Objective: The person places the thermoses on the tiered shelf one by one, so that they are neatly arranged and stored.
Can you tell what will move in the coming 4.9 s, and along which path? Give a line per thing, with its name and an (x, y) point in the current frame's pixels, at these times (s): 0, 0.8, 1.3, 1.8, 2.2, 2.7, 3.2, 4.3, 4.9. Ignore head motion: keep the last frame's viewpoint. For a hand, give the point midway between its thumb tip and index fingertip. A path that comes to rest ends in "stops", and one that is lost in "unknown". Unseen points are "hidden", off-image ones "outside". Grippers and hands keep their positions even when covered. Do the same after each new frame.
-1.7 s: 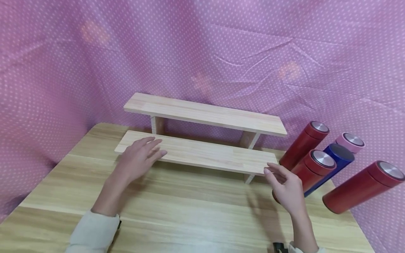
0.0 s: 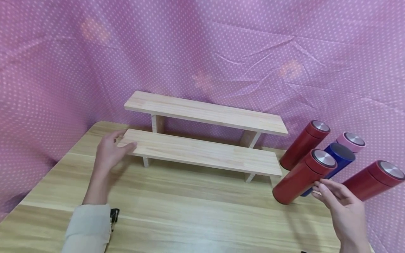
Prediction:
red thermos with silver top: (304, 177) (304, 177) (304, 177) (305, 176) (305, 177) (305, 176) (307, 175) (310, 157) (300, 137)
left hand: (128, 136) (121, 138) (121, 140) stops
right hand: (315, 184) (304, 187) (295, 186) (289, 186) (288, 185) (289, 185) (292, 184) (290, 167) (278, 154)

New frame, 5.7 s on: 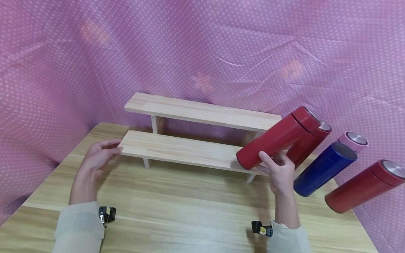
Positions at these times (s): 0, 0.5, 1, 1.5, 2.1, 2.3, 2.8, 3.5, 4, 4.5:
red thermos with silver top: (278, 138) (266, 132) (253, 126) (246, 118) (240, 109) (236, 108) (230, 99) (222, 83) (208, 76) (203, 76)
right hand: (259, 149) (249, 142) (236, 135) (229, 127) (224, 118) (221, 117) (215, 108) (207, 93) (198, 88) (194, 89)

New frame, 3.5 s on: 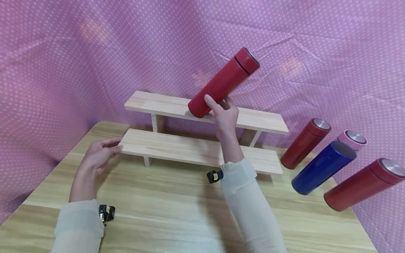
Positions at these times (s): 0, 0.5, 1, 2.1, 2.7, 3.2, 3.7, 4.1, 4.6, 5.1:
red thermos with silver top: (223, 83) (210, 76) (204, 76) (196, 76) stops
right hand: (208, 93) (199, 88) (195, 89) (190, 89) (196, 91) (215, 96) (222, 105) (236, 113) (255, 121) (272, 129)

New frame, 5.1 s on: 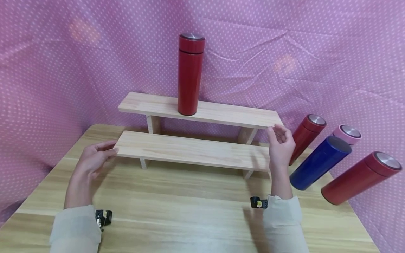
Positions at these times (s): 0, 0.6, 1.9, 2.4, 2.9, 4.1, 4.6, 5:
blue thermos: (320, 163) (320, 163) (320, 163) (320, 163) (320, 163) (320, 163) (320, 160) (326, 153)
right hand: (268, 127) (294, 132) (341, 158) (325, 166) (310, 169) (304, 172) (303, 168) (302, 164)

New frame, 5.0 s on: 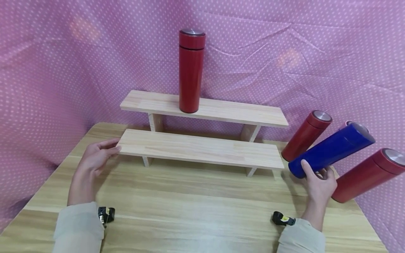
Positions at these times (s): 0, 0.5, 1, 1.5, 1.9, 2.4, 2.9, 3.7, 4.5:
blue thermos: (331, 150) (336, 139) (313, 126) (297, 113) (289, 101) (278, 88) (261, 81) (250, 76) (236, 74)
right hand: (306, 161) (306, 152) (286, 139) (272, 127) (264, 117) (253, 107) (241, 100) (231, 94) (222, 91)

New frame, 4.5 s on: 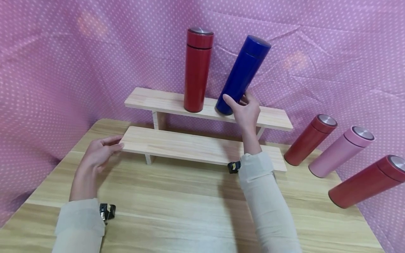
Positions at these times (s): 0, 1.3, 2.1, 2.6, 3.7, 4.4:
blue thermos: (243, 75) (233, 74) stops
right hand: (228, 92) (223, 93) (234, 101) (255, 107) (296, 124) (309, 143)

